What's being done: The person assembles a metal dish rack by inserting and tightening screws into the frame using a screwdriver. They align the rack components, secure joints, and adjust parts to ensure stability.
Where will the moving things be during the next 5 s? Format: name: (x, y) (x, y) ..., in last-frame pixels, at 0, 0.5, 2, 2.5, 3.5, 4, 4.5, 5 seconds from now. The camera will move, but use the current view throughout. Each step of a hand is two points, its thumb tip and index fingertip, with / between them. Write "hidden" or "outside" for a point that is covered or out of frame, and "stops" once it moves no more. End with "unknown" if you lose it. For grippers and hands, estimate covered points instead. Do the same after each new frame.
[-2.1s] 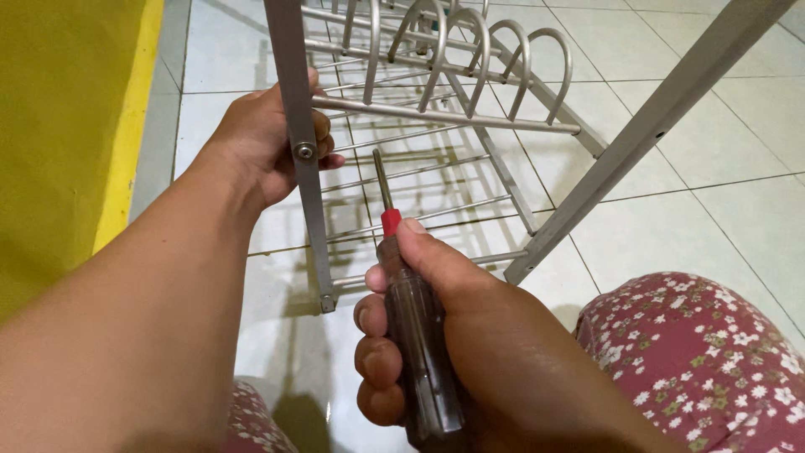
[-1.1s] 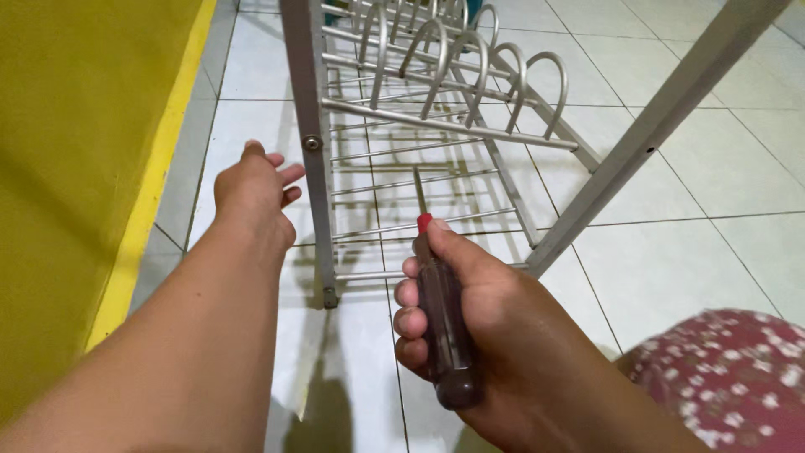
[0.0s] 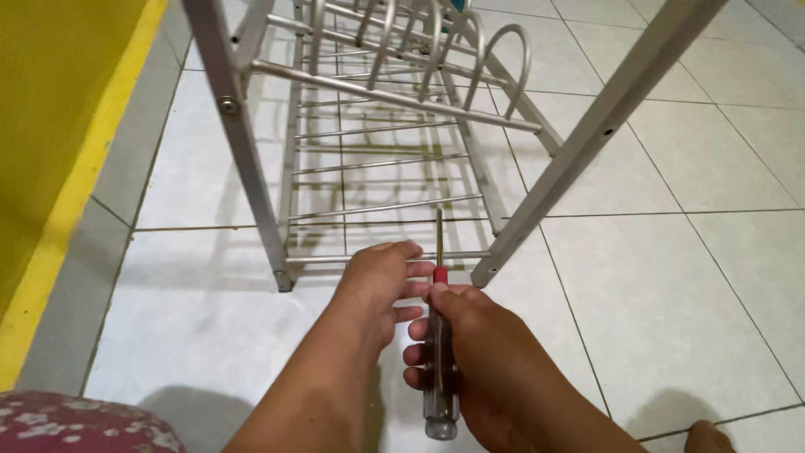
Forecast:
screwdriver with clear handle and red collar: (439, 325) (535, 360) (610, 244) (539, 218) (512, 196) (578, 174) (709, 188) (763, 181)
small metal screw: hidden hidden (502, 138) (502, 138) (544, 158) (567, 169) (691, 168) (755, 159)
left hand: (408, 245)/(420, 250) (546, 303)/(549, 319) (555, 219)/(551, 228) (425, 198)/(413, 196) (411, 183)/(395, 174) (540, 184)/(540, 186) (655, 174)/(608, 180) (742, 163)/(693, 164)
right hand: (439, 287)/(424, 302) (544, 321)/(525, 338) (607, 228)/(586, 235) (530, 201)/(519, 212) (511, 185)/(499, 195) (553, 167)/(545, 181) (671, 185)/(667, 201) (725, 176)/(705, 186)

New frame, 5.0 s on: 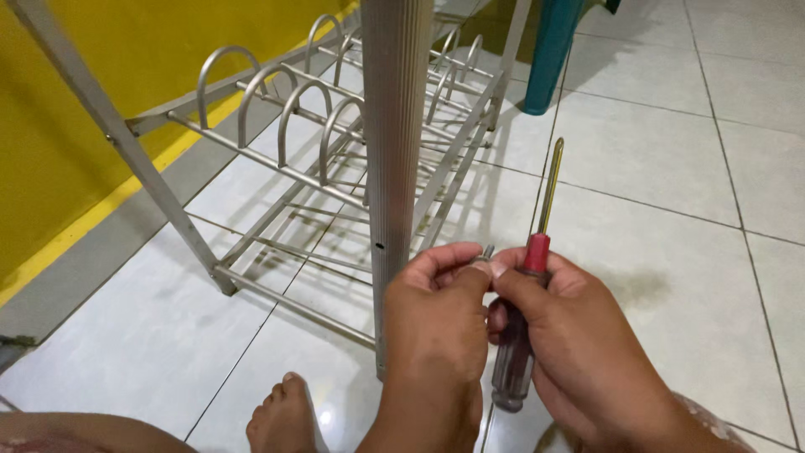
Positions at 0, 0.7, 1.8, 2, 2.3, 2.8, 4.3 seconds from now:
screwdriver with clear handle and red collar: (532, 277) (423, 241) (400, 218) (396, 218) (403, 217) (434, 285) (499, 196)
small metal screw: (485, 255) (328, 242) (346, 220) (340, 215) (345, 216) (352, 321) (454, 188)
left hand: (489, 257)/(480, 250) (317, 242)/(324, 232) (346, 217)/(336, 212) (354, 217)/(334, 214) (349, 223)/(337, 227) (349, 326)/(346, 321) (456, 197)/(449, 201)
right hand: (496, 265)/(488, 269) (382, 240)/(384, 219) (367, 227)/(368, 210) (363, 227)/(363, 209) (368, 225)/(370, 205) (397, 278)/(400, 267) (468, 164)/(450, 185)

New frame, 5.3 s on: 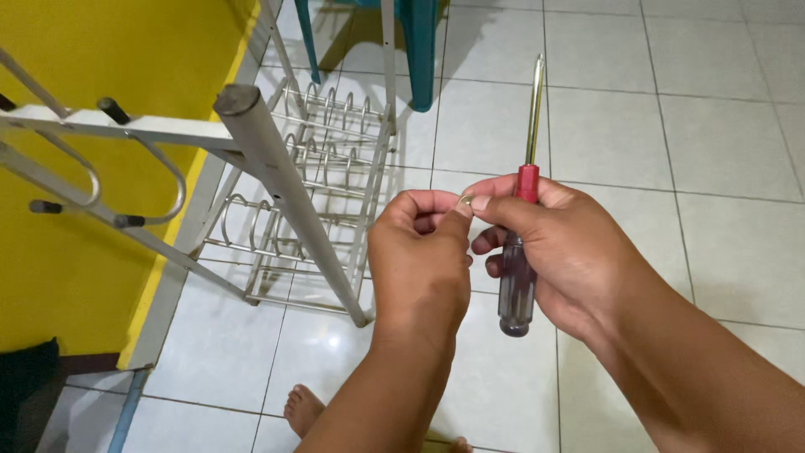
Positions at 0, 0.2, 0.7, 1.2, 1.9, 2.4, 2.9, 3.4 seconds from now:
screwdriver with clear handle and red collar: (526, 201) (555, 127) outside outside outside outside outside outside
small metal screw: (465, 201) (491, 127) outside outside outside outside outside outside
left hand: (467, 205)/(465, 210) (490, 130)/(488, 138) outside outside outside outside outside outside
right hand: (481, 201)/(475, 206) (508, 123)/(495, 133) outside outside outside outside outside outside

